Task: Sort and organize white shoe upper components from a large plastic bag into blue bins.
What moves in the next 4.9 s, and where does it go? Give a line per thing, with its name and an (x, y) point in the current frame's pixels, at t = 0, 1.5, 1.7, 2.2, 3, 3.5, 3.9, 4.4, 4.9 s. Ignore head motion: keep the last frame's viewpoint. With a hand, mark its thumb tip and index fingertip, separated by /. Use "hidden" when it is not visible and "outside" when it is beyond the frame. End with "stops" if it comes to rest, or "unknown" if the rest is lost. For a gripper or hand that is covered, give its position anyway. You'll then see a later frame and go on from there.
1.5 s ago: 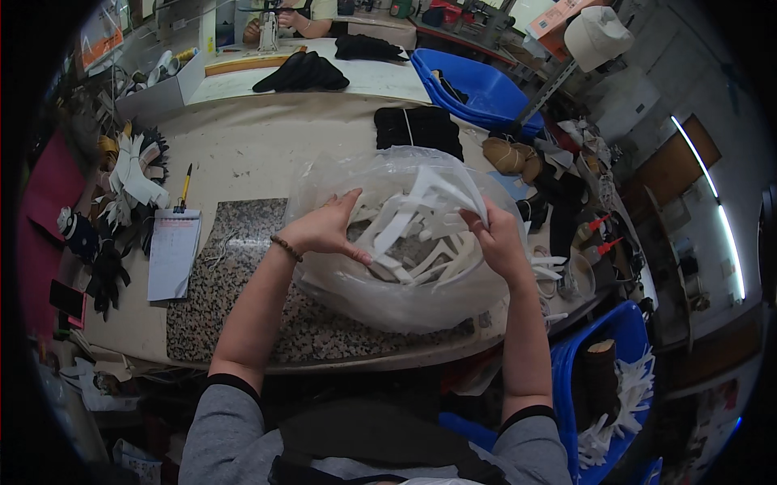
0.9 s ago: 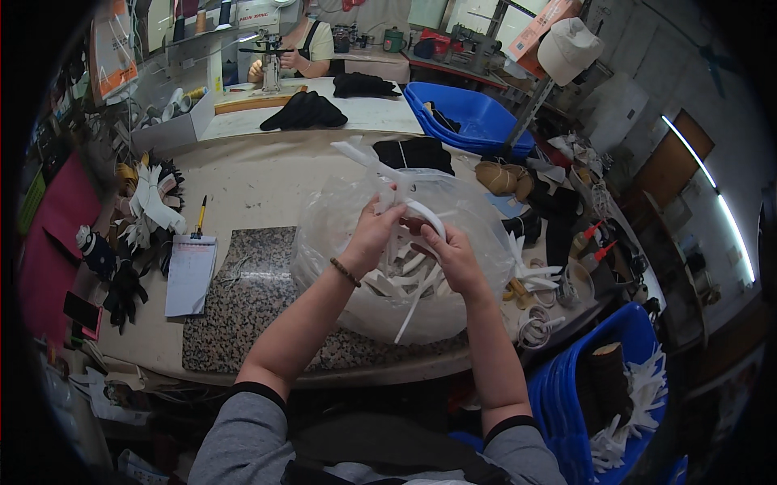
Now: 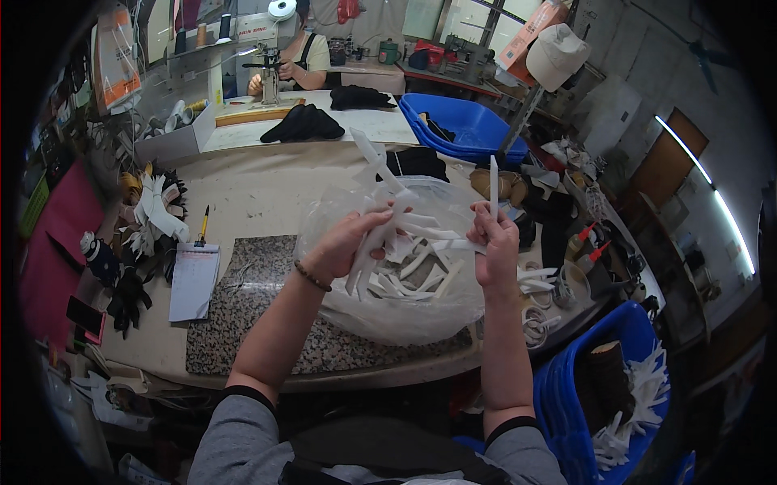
bunch of white shoe upper strips: (403, 223) (555, 248) (544, 276) (523, 257) (519, 233) (538, 277) (663, 405) (620, 439) hidden
small handful of white strips: hidden (375, 279) (383, 278) (381, 190) (450, 235) (504, 286) (533, 317) (391, 225) hidden
left hand: (385, 210)/(404, 208) (367, 291)/(366, 275) (370, 290)/(378, 277) (397, 192)/(396, 197) (465, 226)/(475, 239) (521, 283)/(517, 294) (543, 255)/(555, 272) (404, 207)/(416, 214) (382, 260)/(378, 262)
right hand: (482, 204)/(471, 209) (551, 241)/(550, 230) (532, 274)/(540, 255) (490, 254)/(502, 241) (482, 223)/(489, 212) (528, 269)/(535, 257) (673, 386)/(678, 384) (639, 418)/(654, 421) (416, 291)/(419, 274)

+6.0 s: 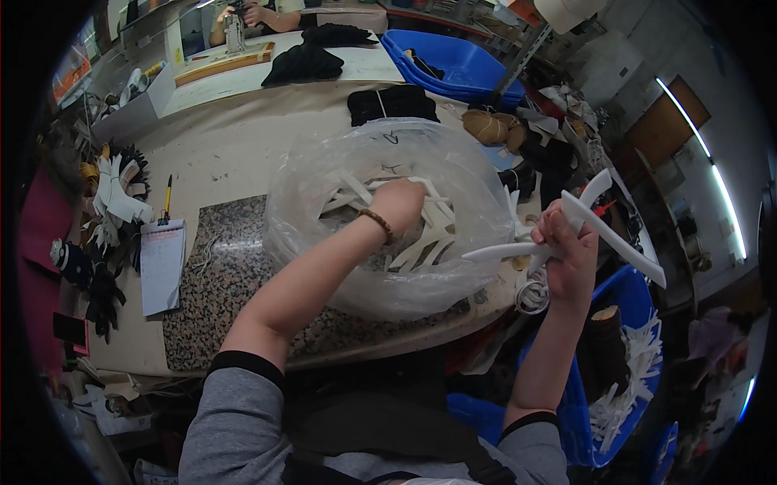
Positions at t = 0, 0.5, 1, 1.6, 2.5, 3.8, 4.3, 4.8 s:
bunch of white shoe upper strips: (571, 228) (566, 245) (419, 196) (426, 189) (425, 175) (684, 262) (664, 332) (642, 349)
left hand: (423, 209)/(411, 202) (418, 241)/(422, 217) (364, 232)/(366, 222) (322, 218)/(326, 196) (361, 200)/(369, 179) (593, 280)/(597, 262) (469, 414)/(489, 397) (415, 366)/(423, 334)
right hand: (557, 216)/(553, 206) (545, 240)/(543, 234) (411, 204)/(421, 200) (419, 221)/(426, 211) (411, 184)/(407, 181) (694, 242)/(684, 227) (677, 334)/(682, 330) (640, 363)/(662, 356)

